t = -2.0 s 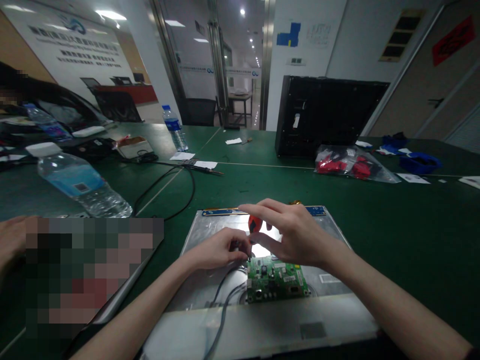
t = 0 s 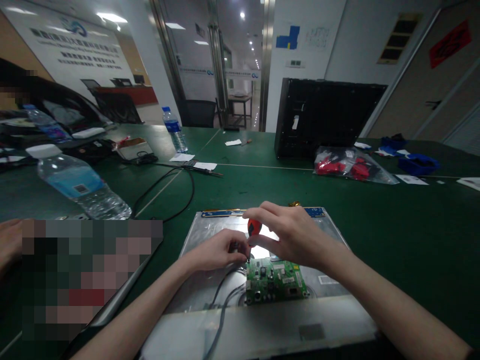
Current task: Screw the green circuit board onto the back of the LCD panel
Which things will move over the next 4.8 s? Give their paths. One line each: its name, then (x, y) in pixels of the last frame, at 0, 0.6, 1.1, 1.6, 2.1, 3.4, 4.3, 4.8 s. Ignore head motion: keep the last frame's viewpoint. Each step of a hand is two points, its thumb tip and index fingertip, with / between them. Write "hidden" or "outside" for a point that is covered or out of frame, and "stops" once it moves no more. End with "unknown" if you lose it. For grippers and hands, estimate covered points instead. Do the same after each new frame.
orange-handled screwdriver: (253, 231) (254, 229) (254, 231) (253, 229) (253, 229) (258, 227) stops
right hand: (253, 239)/(243, 220) (253, 238)/(241, 211) (249, 237)/(249, 223) (251, 234)/(241, 211) (257, 233)/(240, 209) (246, 228)/(257, 224) (250, 224)/(261, 225) (253, 227)/(256, 218)

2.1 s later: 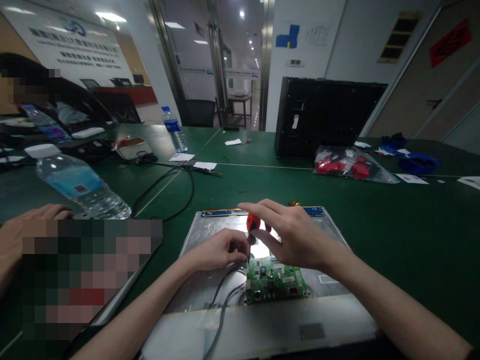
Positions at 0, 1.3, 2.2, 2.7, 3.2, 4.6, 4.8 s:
orange-handled screwdriver: (253, 228) (258, 227) (261, 224) (261, 226) (259, 229) (259, 227) (262, 225)
right hand: (256, 232)/(240, 208) (246, 227)/(257, 224) (250, 223)/(261, 224) (252, 226)/(256, 217) (253, 234)/(253, 220) (253, 231)/(252, 218) (250, 224)/(259, 223)

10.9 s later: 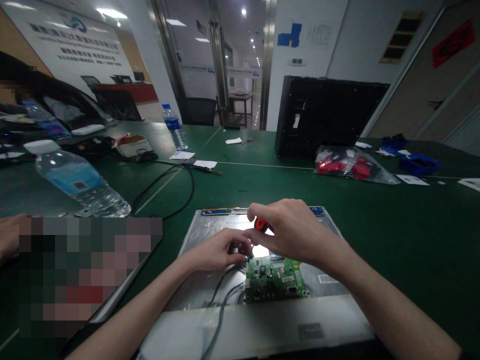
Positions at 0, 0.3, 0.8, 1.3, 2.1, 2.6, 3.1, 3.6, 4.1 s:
right hand: (249, 231)/(254, 227) (246, 234)/(250, 223) (254, 235)/(248, 217) (250, 235)/(251, 219) (247, 230)/(251, 219) (247, 231)/(253, 223) (241, 235)/(248, 222) (243, 232)/(242, 218) (244, 233)/(246, 221)

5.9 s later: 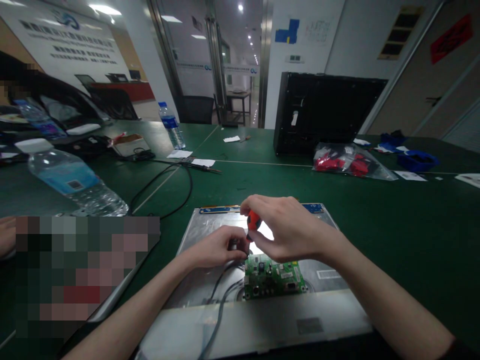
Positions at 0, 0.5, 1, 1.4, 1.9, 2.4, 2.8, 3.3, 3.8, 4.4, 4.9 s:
right hand: (250, 235)/(245, 220) (256, 236)/(249, 225) (254, 234)/(246, 222) (243, 236)/(255, 227) (243, 234)/(255, 228) (244, 234)/(254, 226) (251, 233)/(247, 222) (252, 232)/(250, 217) (248, 231)/(253, 221) (248, 224)/(255, 215) (251, 232)/(249, 219)

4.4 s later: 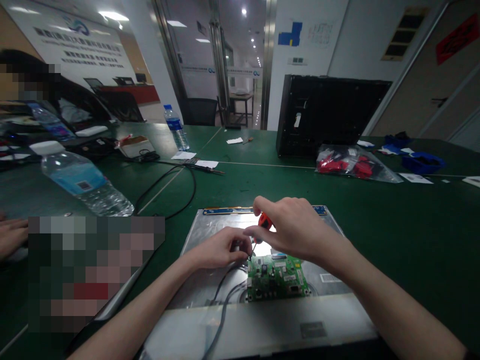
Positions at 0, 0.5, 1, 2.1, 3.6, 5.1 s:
right hand: (252, 226)/(259, 217) (255, 234)/(252, 221) (251, 239)/(250, 218) (256, 238)/(254, 219) (252, 227)/(255, 217) (255, 230)/(253, 218)

